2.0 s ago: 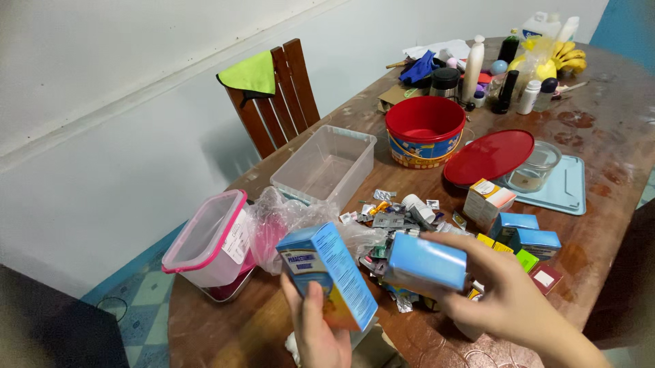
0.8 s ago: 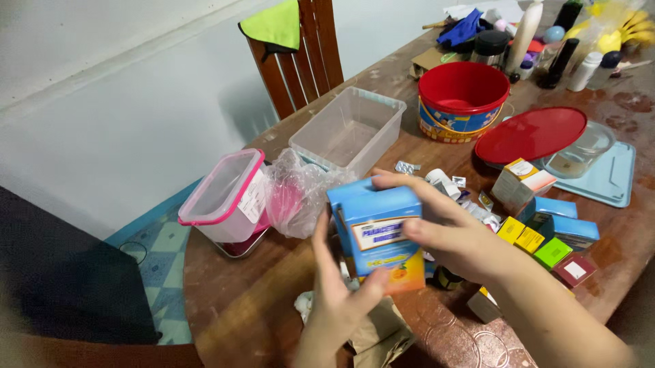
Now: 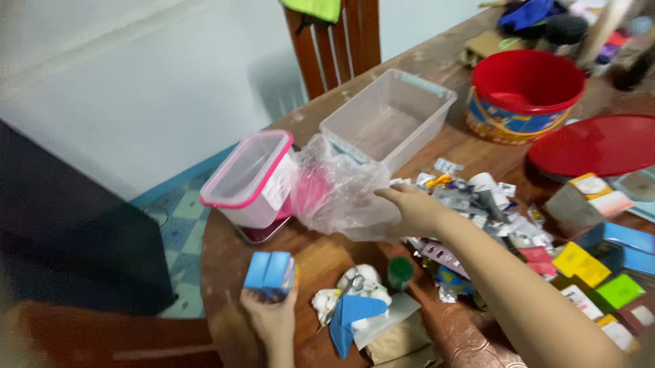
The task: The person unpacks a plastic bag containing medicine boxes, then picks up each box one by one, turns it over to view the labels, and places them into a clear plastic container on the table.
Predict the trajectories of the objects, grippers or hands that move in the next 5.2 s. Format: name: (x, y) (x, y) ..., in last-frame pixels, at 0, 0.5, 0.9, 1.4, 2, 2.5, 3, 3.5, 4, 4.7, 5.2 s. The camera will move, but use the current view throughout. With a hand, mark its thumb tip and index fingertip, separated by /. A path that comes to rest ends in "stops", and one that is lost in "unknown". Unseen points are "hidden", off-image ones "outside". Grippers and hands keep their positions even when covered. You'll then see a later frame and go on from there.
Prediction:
clear plastic bag with pink item: (340, 192) (313, 193) (311, 173) (312, 177) (317, 218) stops
clear plastic container with blue latches: (389, 122) (389, 122) (397, 114) (396, 114) (460, 107) (582, 178) (492, 239) (483, 185) (524, 189) (527, 338) outside
white and orange medicine box with orange picture: (541, 336) (541, 336) (541, 336) (541, 336) (541, 336) (541, 336) (541, 336) (541, 336) (541, 336) (531, 293) (524, 262)
left hand: (293, 286)/(249, 285) (298, 283)/(229, 295) (320, 207)/(319, 189) (363, 210)/(342, 181) (330, 212)/(330, 191) (394, 329)/(381, 300) (356, 314)/(360, 265) (386, 239)/(378, 176) (422, 266)/(395, 187) outside outside
right hand: (389, 237)/(375, 190) (338, 224)/(312, 206) (392, 154)/(398, 122) (383, 162)/(394, 157) (485, 239)/(492, 236) (623, 342)/(646, 341) outside outside (632, 284)/(617, 241) (523, 295)/(502, 259) (538, 279)/(521, 236)

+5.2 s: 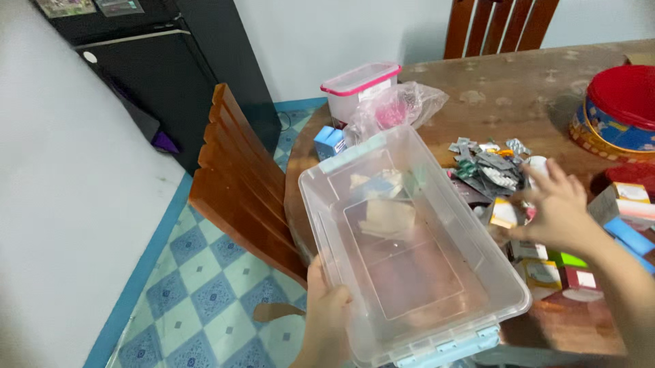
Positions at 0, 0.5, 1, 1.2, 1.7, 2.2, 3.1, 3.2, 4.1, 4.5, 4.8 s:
clear plastic container with blue latches: (411, 250) (388, 309) (401, 279) (400, 265) (399, 251) (401, 248) (413, 276) stops
white and orange medicine box with orange picture: (498, 218) (496, 219) (472, 202) (462, 199) (447, 178) (436, 188) (447, 235) (460, 238) (506, 256) (511, 238) (511, 233)
left hand: (348, 294)/(332, 250) (365, 354)/(330, 317) (411, 324)/(366, 313) (415, 308)/(370, 304) (414, 291)/(370, 293) (407, 294)/(362, 286) (467, 283)/(419, 235) (480, 285)/(430, 233) outside outside outside
right hand: (503, 236)/(509, 202) (499, 225)/(524, 195) (477, 206)/(497, 176) (468, 205)/(478, 172) (455, 184)/(458, 150) (444, 203)/(443, 168) (449, 254)/(450, 216) (460, 261)/(465, 217) (506, 277)/(517, 228) (544, 248)/(545, 241) (522, 251)/(547, 232)

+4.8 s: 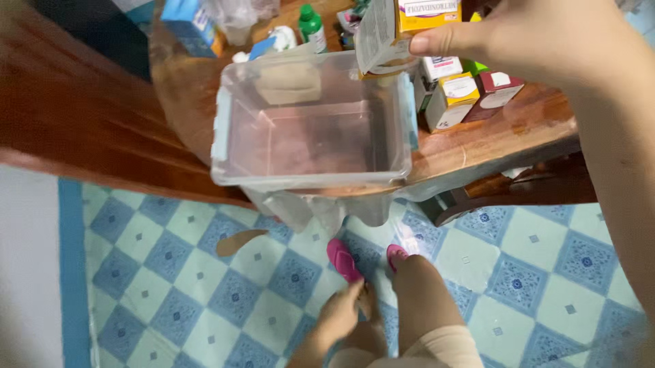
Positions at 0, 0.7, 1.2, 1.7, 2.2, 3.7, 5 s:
white and orange medicine box with orange picture: (404, 31) (343, 46) (357, 34) outside outside outside outside
left hand: (363, 309)/(367, 280) (278, 85)/(279, 44) (372, 40)/outside outside outside outside outside
right hand: (421, 49)/(445, 14) (361, 70)/outside outside outside outside outside (373, 13)/outside

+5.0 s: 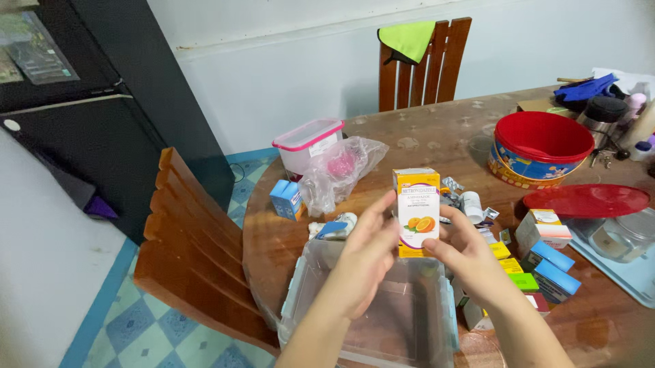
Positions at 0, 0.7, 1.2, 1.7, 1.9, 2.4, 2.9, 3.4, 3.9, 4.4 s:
white and orange medicine box with orange picture: (418, 213) (346, 254) (329, 264) (326, 261) (323, 262) (319, 269) stops
white and yellow medicine box with banana picture: (477, 316) (477, 316) (477, 316) (477, 316) (477, 316) (477, 316) (477, 316) (515, 320) (574, 303) (592, 290)
left hand: (394, 226)/(395, 195) (334, 272)/(328, 239) (310, 289)/(305, 267) (312, 289)/(309, 270) (319, 281)/(315, 262) (318, 252)/(347, 241) (443, 261)/(468, 263) (472, 285)/(472, 265) (538, 347)/(523, 282) (538, 310)/(559, 283)
right hand: (427, 242)/(425, 209) (346, 247)/(347, 210) (329, 268)/(329, 248) (331, 260)/(329, 250) (326, 265)/(325, 252) (446, 251)/(419, 231) (479, 308)/(510, 292) (502, 319)/(536, 286) (601, 251)/(584, 233) (646, 231)/(597, 220)

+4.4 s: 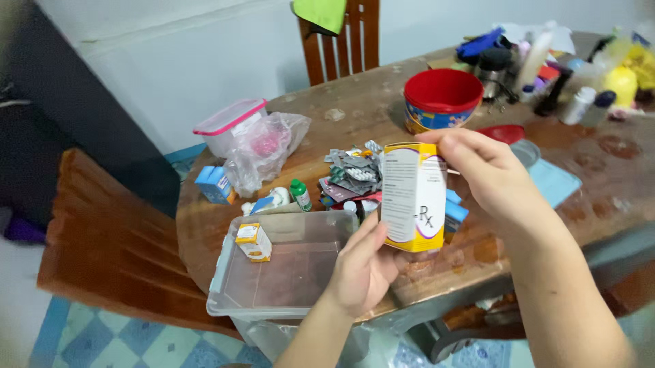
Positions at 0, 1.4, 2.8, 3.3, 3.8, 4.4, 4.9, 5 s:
white and yellow medicine box with banana picture: (413, 197) (413, 166) (379, 166) (387, 169) (398, 158) (436, 164) (431, 174) (414, 172)
left hand: (382, 224)/(405, 200) (422, 216)/(378, 173) (369, 211)/(367, 188) (381, 220)/(386, 198) (395, 207)/(390, 206) (423, 207)/(401, 185) (420, 209)/(403, 181) (410, 204)/(405, 183)
right hand: (446, 141)/(422, 141) (441, 155)/(421, 117) (393, 154)/(369, 151) (421, 143)/(376, 148) (424, 137)/(383, 145) (481, 158)/(424, 141) (472, 158)/(441, 145) (454, 169)/(441, 147)

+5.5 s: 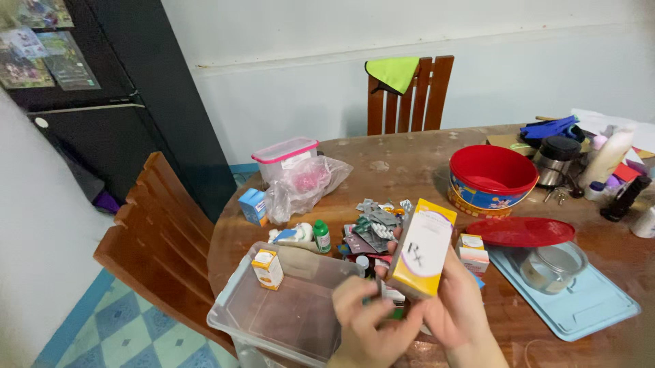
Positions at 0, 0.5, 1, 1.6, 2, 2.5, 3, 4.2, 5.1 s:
white and orange medicine box with orange picture: (267, 270) (267, 270) (267, 270) (267, 270) (264, 259) (265, 261) (256, 263) (242, 263) (242, 263)
white and yellow medicine box with banana picture: (422, 249) (425, 249) (408, 242) (309, 236) (276, 261) (264, 264) (258, 266) stops
green and white medicine box: (394, 292) (394, 292) (394, 292) (394, 292) (394, 292) (394, 292) (394, 292) (388, 316) (381, 285)
left hand: (420, 299)/(391, 302) (435, 292)/(386, 264) (419, 286)/(375, 258) (330, 280)/(301, 257) (264, 281)/(261, 265) (255, 270)/(264, 262) (252, 271)/(258, 269) (359, 333)/(373, 312) (328, 278)/(363, 308)
right hand: (439, 240)/(408, 229) (435, 248)/(406, 235) (425, 243)/(400, 236) (344, 228)/(347, 205) (298, 268)/(303, 240) (286, 275)/(290, 253) (282, 279)/(284, 256) (398, 325)/(395, 296) (401, 239)/(390, 236)

